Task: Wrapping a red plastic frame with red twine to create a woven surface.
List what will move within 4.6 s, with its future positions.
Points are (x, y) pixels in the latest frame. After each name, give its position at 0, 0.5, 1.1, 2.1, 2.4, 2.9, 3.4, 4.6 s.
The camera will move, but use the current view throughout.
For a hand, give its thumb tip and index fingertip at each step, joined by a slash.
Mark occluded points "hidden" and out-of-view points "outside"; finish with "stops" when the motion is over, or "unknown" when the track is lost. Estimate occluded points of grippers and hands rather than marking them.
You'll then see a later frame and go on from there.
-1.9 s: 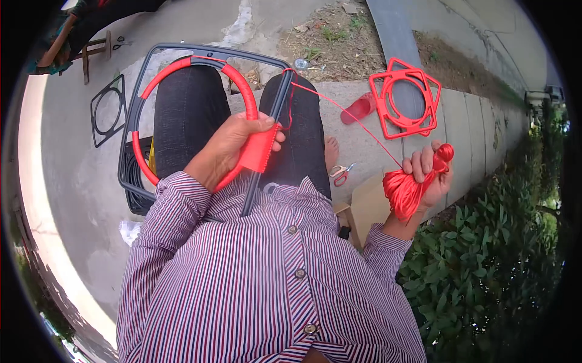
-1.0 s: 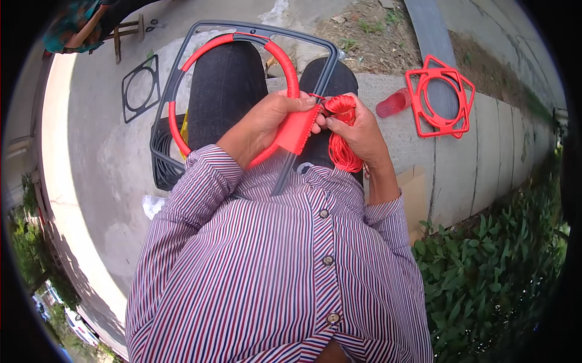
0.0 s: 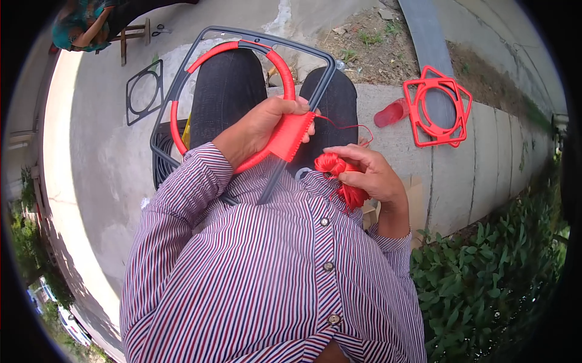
bundle of red twine: (344, 178) (320, 84) (432, 178) (382, 121) (339, 88) (322, 88) (322, 86) (362, 156)
left hand: (304, 106)/(302, 108) (319, 122)/(316, 125) (295, 106)/(293, 106) (297, 115)/(305, 109) (291, 107)/(291, 81) (294, 106)/(304, 85) (305, 108)/(318, 108) (310, 112)/(309, 113)
right hand: (346, 171)/(335, 142) (322, 89)/(330, 64) (448, 166)/(441, 162) (381, 109)/(382, 96) (327, 95)/(315, 76) (324, 91)/(313, 74) (338, 115)/(343, 107) (359, 146)/(364, 138)

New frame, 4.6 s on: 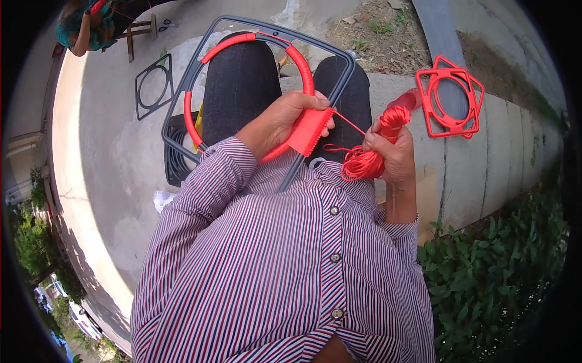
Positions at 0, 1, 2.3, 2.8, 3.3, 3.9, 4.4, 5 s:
bundle of red twine: (378, 145) (343, 81) (369, 169) (348, 80) (337, 71) (451, 180) (367, 158) (449, 169)
left hand: (325, 100)/(324, 101) (334, 117)/(333, 120) (321, 97)/(320, 98) (308, 92)/(301, 70) (314, 85)/(330, 87) (334, 109)/(334, 111) (329, 96)/(330, 106) (332, 102)/(330, 103)
right hand: (375, 135)/(380, 127) (341, 88)/(352, 54) (355, 162)/(363, 164) (355, 83)/(350, 69) (354, 112)/(365, 93) (479, 162)/(467, 141) (352, 153)/(358, 145) (466, 158)/(460, 142)

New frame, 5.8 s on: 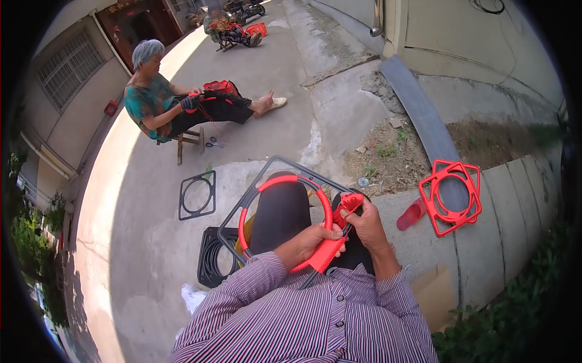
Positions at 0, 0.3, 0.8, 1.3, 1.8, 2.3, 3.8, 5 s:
gray square frame with red-wrapped ring: (287, 225) (286, 223) (279, 225) (273, 229) (280, 224) (284, 225) (280, 226) (279, 226)
bundle of red twine: (346, 208) (353, 213) (410, 282) (426, 253) (335, 214) (343, 203) (390, 254) (430, 267)
left hand: (341, 232)/(339, 235) (337, 231)/(340, 228) (326, 213)/(327, 217) (323, 222)/(323, 222) (317, 216)/(319, 204) (330, 215)/(340, 214) (330, 221)/(328, 222) (331, 219)/(329, 220)
right hand: (342, 214)/(346, 193) (364, 214)/(371, 208) (420, 265)/(410, 264) (441, 248)/(435, 240) (338, 215)/(332, 206) (358, 227)/(364, 215) (390, 252)/(382, 235) (436, 247)/(430, 247)

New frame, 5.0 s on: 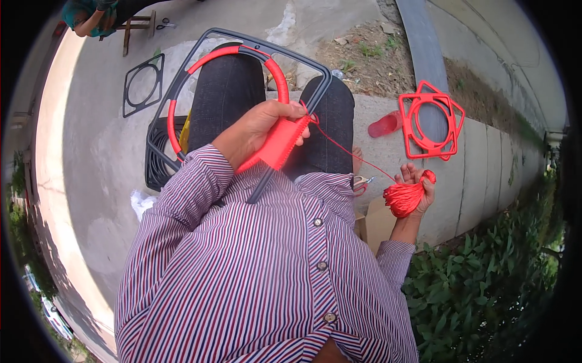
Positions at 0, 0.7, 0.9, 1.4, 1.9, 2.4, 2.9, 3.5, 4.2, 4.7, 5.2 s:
gray square frame with red-wrapped ring: (233, 113) (233, 109) (235, 114) (239, 104) (240, 112) (235, 112) (236, 111) (235, 110) (249, 107) (247, 110) (234, 112)
bundle of red twine: (407, 195) (343, 165) (352, 174) (346, 93) (313, 83) (435, 191) (364, 165) (329, 179) (333, 100) (350, 98) (421, 191)
left hand: (305, 109)/(302, 110) (308, 114)/(310, 119) (309, 120)/(311, 123) (289, 92)/(286, 78) (298, 90)/(319, 106) (312, 118)/(313, 122) (310, 110)/(313, 116) (309, 111)/(310, 118) (323, 124)/(322, 125) (324, 125)/(319, 128) (310, 115)/(310, 122)
right hand: (419, 176)/(411, 173) (327, 163)/(338, 166) (341, 163)/(348, 160) (327, 97)/(321, 73) (320, 129)/(334, 111) (464, 175)/(454, 156) (347, 162)/(351, 157) (337, 170)/(331, 139) (328, 99)/(343, 67) (355, 106)/(374, 97) (437, 173)/(431, 166)

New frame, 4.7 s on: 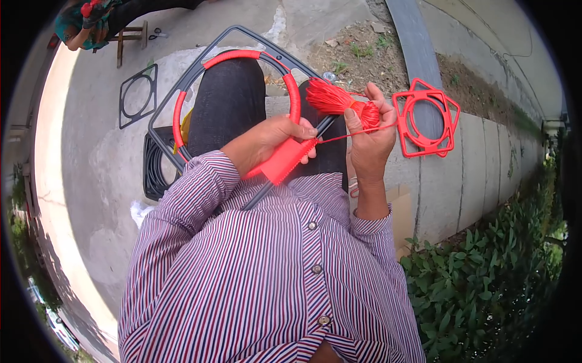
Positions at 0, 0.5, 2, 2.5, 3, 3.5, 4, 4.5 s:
gray square frame with red-wrapped ring: (240, 120) (227, 123) (230, 121) (232, 120) (233, 120) (219, 122) (229, 122) (233, 118)
bundle of red twine: (342, 103) (418, 191) (317, 96) (381, 155) (334, 161) (438, 195) (326, 155) (333, 97)
left hand: (317, 132)/(313, 134) (302, 123)/(302, 129) (289, 110)/(303, 105) (298, 119)/(304, 118) (308, 130)/(307, 134) (296, 120)/(295, 123) (298, 129)/(296, 132) (308, 131)/(306, 135)
right hand: (347, 110)/(366, 100) (433, 173)/(427, 165) (340, 109)/(356, 95) (405, 158)/(395, 137) (321, 159)/(328, 152) (449, 181)/(447, 179) (310, 152)/(323, 115) (342, 100)/(347, 87)

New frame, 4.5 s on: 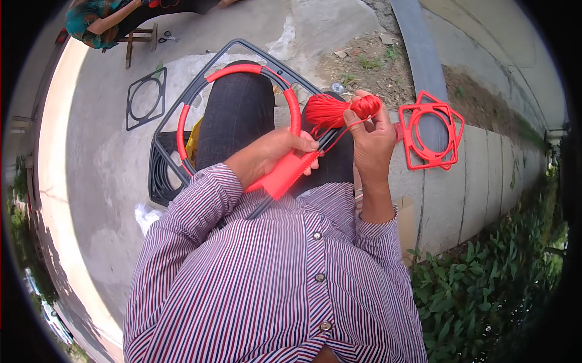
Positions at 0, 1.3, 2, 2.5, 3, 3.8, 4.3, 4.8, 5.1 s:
bundle of red twine: (340, 111) (389, 162) (307, 106) (329, 125) (360, 140) (341, 203) (450, 212) (329, 156) (332, 120)
left hand: (315, 144)/(313, 147) (301, 135)/(297, 134) (293, 119)/(307, 122) (304, 130)/(312, 131) (312, 140)/(315, 136) (312, 133)/(314, 141) (307, 131)/(306, 136) (313, 142)/(313, 147) (319, 146)/(317, 149)
right hand: (349, 115)/(354, 102) (406, 153)/(399, 145) (328, 141)/(340, 123) (360, 135)/(361, 122) (370, 148)/(382, 131) (328, 200)/(337, 187) (463, 203)/(458, 194) (322, 143)/(331, 108) (330, 118)/(338, 104)

